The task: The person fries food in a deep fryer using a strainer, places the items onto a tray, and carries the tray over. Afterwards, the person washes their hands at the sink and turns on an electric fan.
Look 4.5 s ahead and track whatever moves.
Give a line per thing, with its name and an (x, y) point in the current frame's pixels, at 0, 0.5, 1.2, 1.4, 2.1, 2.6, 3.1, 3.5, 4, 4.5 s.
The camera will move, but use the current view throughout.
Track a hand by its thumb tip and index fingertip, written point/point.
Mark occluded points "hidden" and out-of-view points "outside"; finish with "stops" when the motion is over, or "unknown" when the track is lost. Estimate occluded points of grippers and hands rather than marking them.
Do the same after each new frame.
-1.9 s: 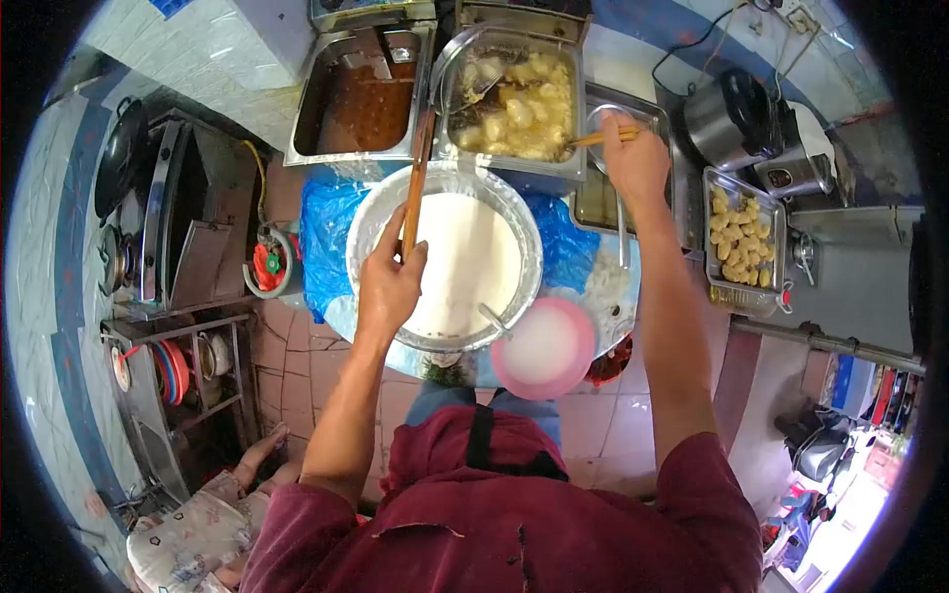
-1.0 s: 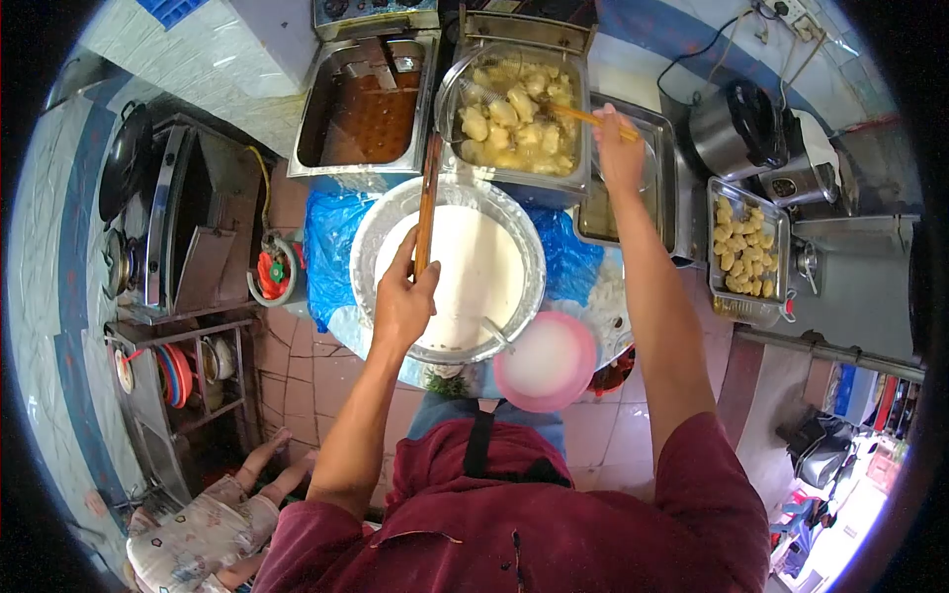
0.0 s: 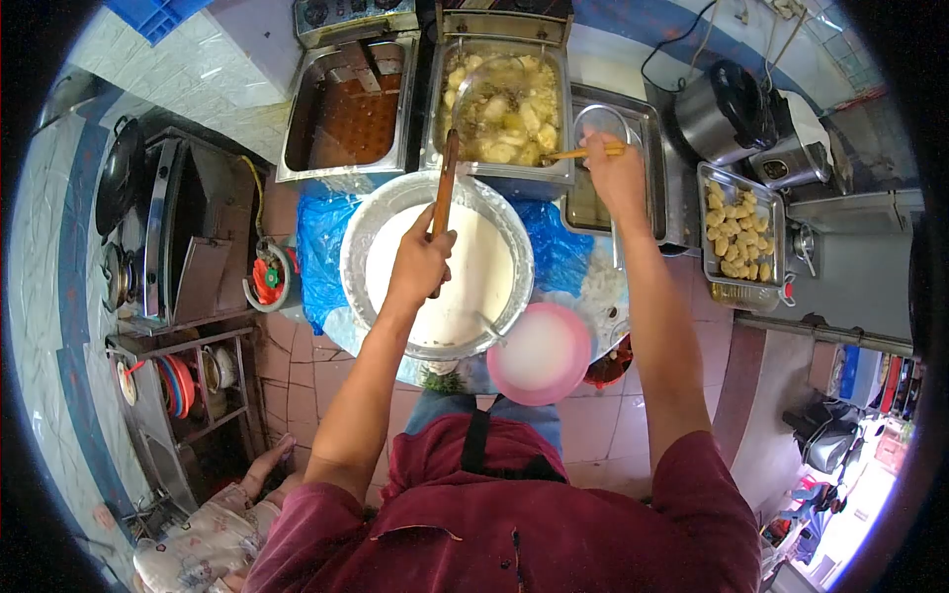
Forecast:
wire skimmer with wooden handle: (463, 119) (432, 120) (435, 87) (448, 82) (438, 115) (442, 126) (446, 110) (453, 106) (463, 116) (468, 109)
pair of long wooden chopsticks: (581, 153) (570, 126) (602, 145) (605, 165) (579, 147) (559, 114) (582, 98) (588, 141) (581, 159) (581, 162)
left hand: (451, 237)/(443, 211) (424, 261)/(408, 223) (414, 218)/(399, 176) (423, 196)/(410, 159) (415, 244)/(403, 209) (414, 276)/(398, 235) (431, 260)/(413, 218) (437, 243)/(419, 203) (442, 272)/(423, 229) (447, 247)/(431, 209)
right hand: (591, 134)/(589, 145) (602, 123)/(586, 131) (635, 141)/(622, 148) (627, 145)/(621, 155) (585, 132)/(585, 139) (579, 103)/(568, 110) (603, 98)/(592, 102) (602, 133)/(592, 138) (611, 159)/(598, 162) (595, 156)/(588, 162)

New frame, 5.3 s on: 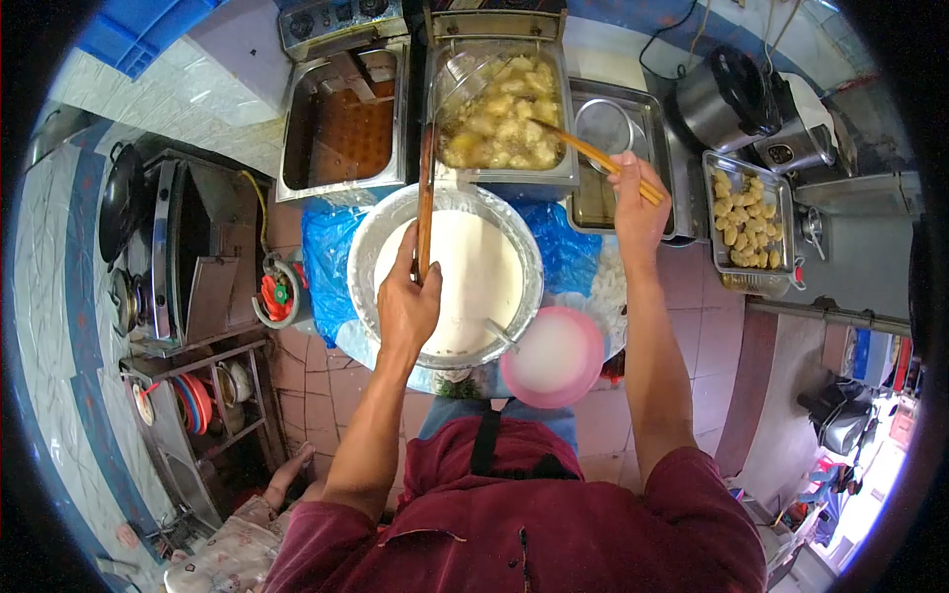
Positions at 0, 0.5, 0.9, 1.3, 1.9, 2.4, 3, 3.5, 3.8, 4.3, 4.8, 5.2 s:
wire skimmer with wooden handle: (437, 116) (461, 123) (439, 110) (440, 107) (487, 138) (489, 137) (484, 133) stops
pair of long wooden chopsticks: (596, 156) (584, 165) (587, 158) (590, 166) (600, 183) (597, 184) (598, 186) (591, 187) (593, 186) (608, 185) (599, 183) (594, 186)
left hand: (435, 269)/(412, 227) (455, 266)/(434, 229) (436, 246)/(415, 206) (441, 245)/(419, 208) (455, 217)/(462, 216) (446, 205)/(455, 206) (424, 200)/(437, 201) stops
right hand: (624, 158)/(611, 161) (603, 165)/(597, 167) (614, 161)/(603, 163) (617, 171)/(604, 170) (623, 182)/(614, 185) (620, 185)/(612, 184) (621, 185)/(612, 186) (612, 193)/(607, 189) (608, 187)/(603, 187) (627, 195)/(624, 189) (610, 184)/(608, 182) (609, 191)/(605, 187)

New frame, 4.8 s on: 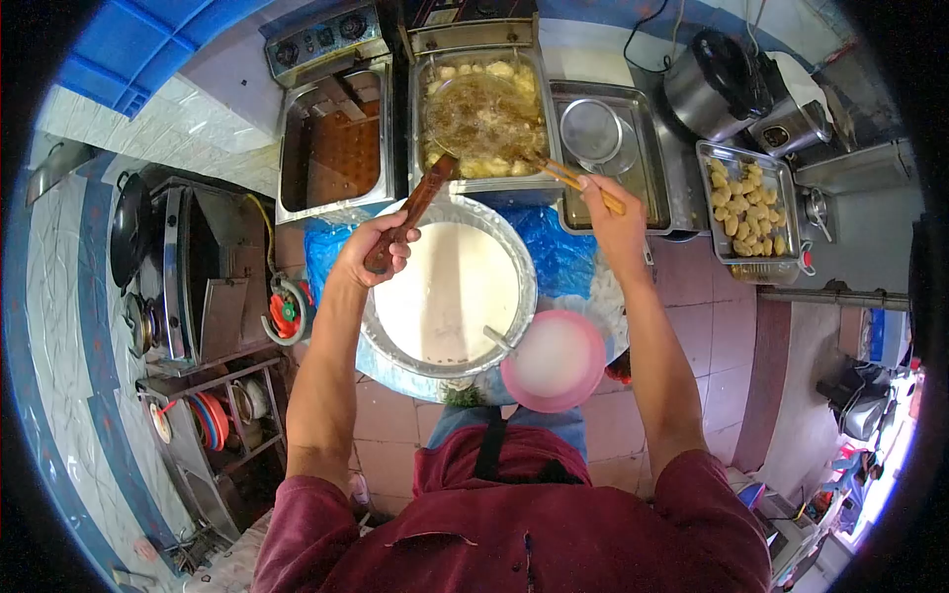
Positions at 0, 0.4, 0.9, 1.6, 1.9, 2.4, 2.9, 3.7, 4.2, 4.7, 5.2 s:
wire skimmer with wooden handle: (457, 147) (457, 145) (455, 145) (414, 96) (428, 100) (421, 131) (415, 149) (422, 106) (414, 138) (397, 148) (410, 144)
pair of long wooden chopsticks: (578, 182) (573, 186) (578, 185) (603, 166) (576, 159) (562, 142) (536, 109) (567, 155) (555, 150) (547, 119) (583, 168)
left hand: (401, 210)/(414, 216) (404, 209)/(418, 213) (412, 211)/(423, 212) (382, 221)/(371, 179) (401, 216)/(389, 178) (410, 259)/(394, 223) (405, 304)/(386, 261) (408, 228)/(391, 191) (411, 284)/(391, 245) (409, 311)/(383, 271) (418, 302)/(393, 261)
right hand: (588, 182)/(588, 181) (588, 190)/(585, 186) (594, 184)/(591, 185) (614, 141)/(619, 157) (582, 130)/(593, 148) (570, 123)/(568, 134) (556, 96)/(548, 105) (571, 131)/(568, 146) (565, 137)/(566, 145) (570, 111)/(558, 118) (622, 172)/(606, 175)

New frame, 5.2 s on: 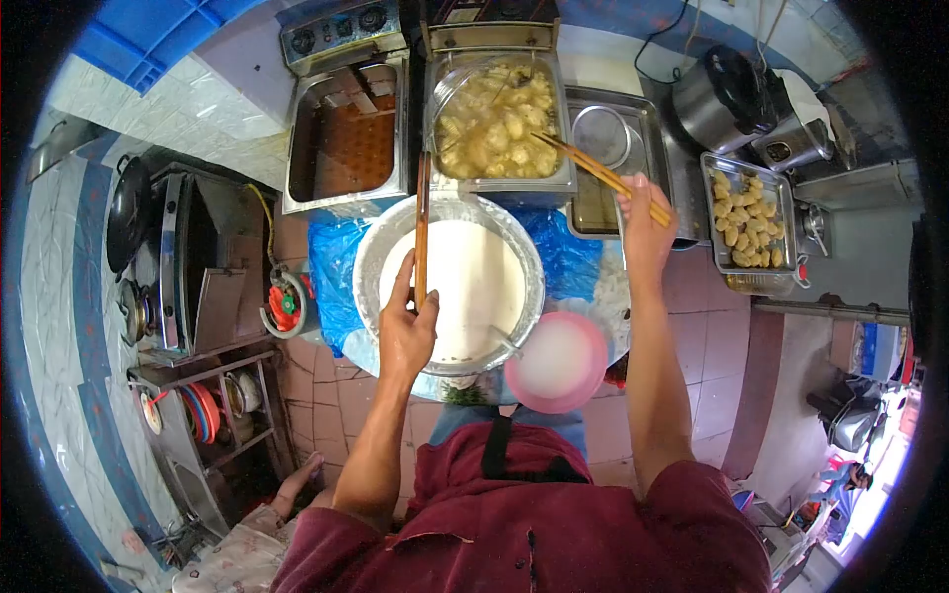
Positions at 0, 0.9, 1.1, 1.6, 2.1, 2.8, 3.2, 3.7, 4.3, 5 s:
wire skimmer with wooden handle: (433, 139) (479, 143) (484, 145) (485, 148) (480, 147) (477, 143) (480, 144) (479, 147) (468, 131) (442, 84)
pair of long wooden chopsticks: (602, 173) (596, 210) (595, 209) (597, 197) (594, 197) (595, 195) (598, 192) (595, 191) (596, 189) (607, 185)
left hand: (433, 298)/(409, 256) (450, 243)/(459, 223) (453, 230)/(460, 226) (447, 218)/(457, 220) (438, 215)/(447, 217) (417, 207)/(434, 211) (414, 210)/(429, 214) (417, 209)/(431, 214) (420, 216)/(427, 203) (388, 212)/(384, 167)
right hand: (639, 180)/(623, 182) (635, 218)/(618, 218) (634, 219)/(618, 218) (630, 206)/(616, 210) (616, 204)/(610, 204) (618, 197)/(610, 199) (622, 195)/(614, 197) (615, 191)/(608, 193) (618, 192)/(611, 192) (633, 183)/(623, 186)

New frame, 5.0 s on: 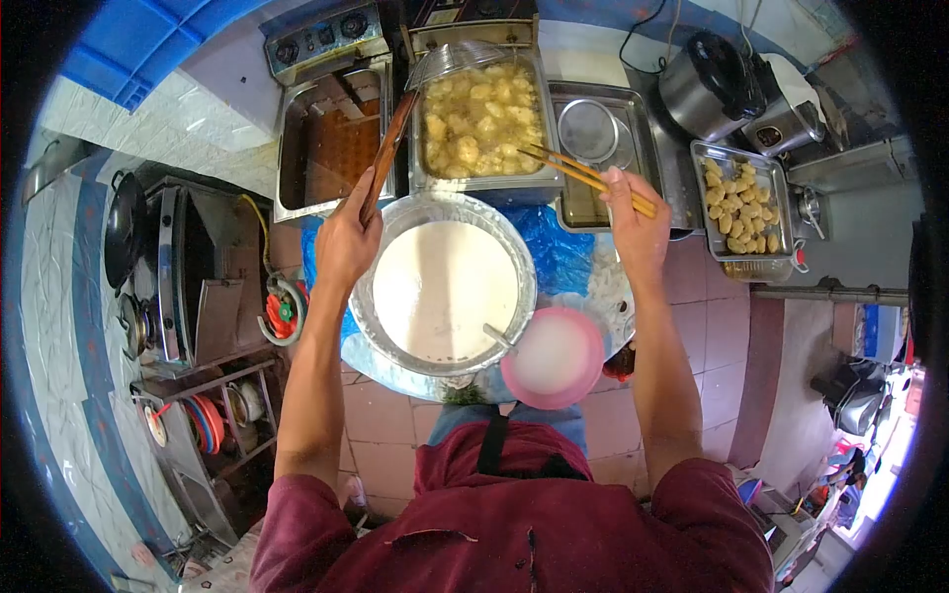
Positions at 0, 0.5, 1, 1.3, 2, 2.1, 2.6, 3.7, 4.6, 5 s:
wire skimmer with wooden handle: (421, 86) (434, 91) (430, 126) (447, 144) (459, 141) (455, 140) (451, 143) (461, 144) (532, 141) (529, 144)
pair of long wooden chopsticks: (590, 176) (580, 162) (565, 148) (562, 144) (575, 136) (583, 135) (564, 160) (610, 171) (655, 191) (653, 192)
large batch of golden fritters: (482, 122) (482, 122) (485, 125) (484, 121) (476, 112) (476, 112) (480, 115) (477, 108) (541, 104) (537, 106)
left hand: (375, 215)/(368, 171) (396, 206)/(391, 167) (404, 213)/(405, 200) (408, 197)/(413, 205) (423, 198)/(432, 205) (418, 195)/(426, 203) (414, 196)/(420, 203) (427, 220)/(434, 224) (490, 230)/(506, 228) (496, 234)/(512, 233)
right hand: (616, 173)/(607, 177) (584, 138)/(589, 154) (569, 125)/(571, 139) (568, 121)/(568, 131) (591, 118)/(591, 130) (600, 115)/(597, 129) (571, 137)/(572, 147) (646, 172)/(629, 177) (674, 234)/(665, 217) (633, 244)/(654, 214)

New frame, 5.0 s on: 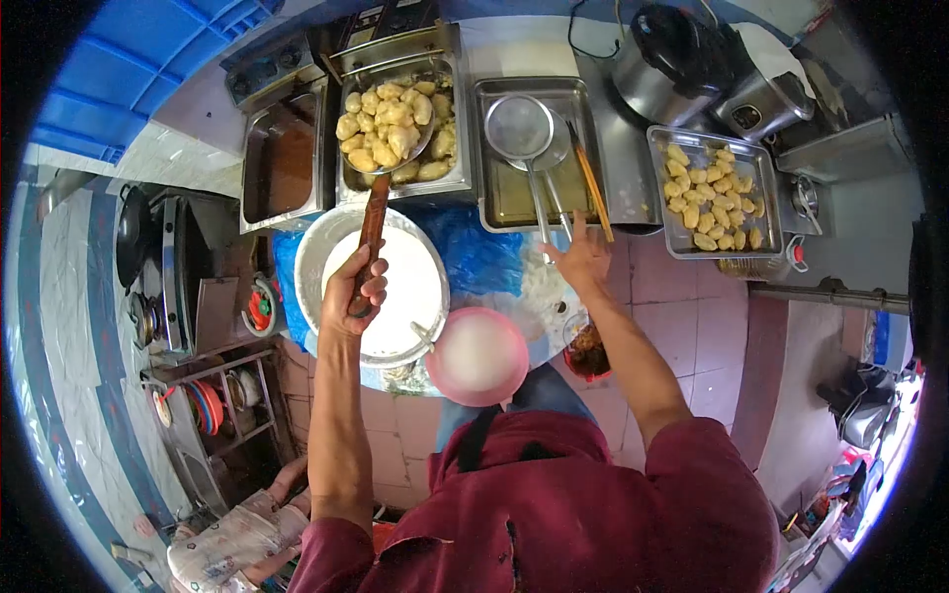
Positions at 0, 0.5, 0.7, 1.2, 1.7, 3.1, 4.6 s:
wire skimmer with wooden handle: (383, 163) (377, 165) (381, 166) (386, 162) (503, 174) (513, 217) (513, 217)
fine mesh sieve with metal handle: (523, 148) (521, 146) (538, 141) (565, 155) (643, 115) (373, 131) (368, 157)
wire strainer with metal handle: (543, 160) (546, 161) (562, 151) (590, 171) (670, 142) (423, 134) (411, 160)
large batch of golden fritters: (385, 126) (378, 127) (383, 126) (387, 122) (512, 128) (520, 174) (520, 174)
small batch of golden fritters: (432, 156) (432, 156) (432, 156) (432, 156) (432, 156) (432, 156) (385, 160)
left hand: (362, 247)/(381, 244) (363, 252)/(378, 250) (366, 252)/(381, 249) (377, 252)/(390, 250) (478, 283)/(491, 280) (417, 214)/(426, 220) (326, 221)/(328, 221)
right hand: (556, 243)/(581, 210) (551, 234)/(554, 234) (564, 235)/(567, 234) (588, 266)/(587, 265) (640, 258)/(644, 253) (461, 238)/(465, 236) (474, 179)/(487, 188)

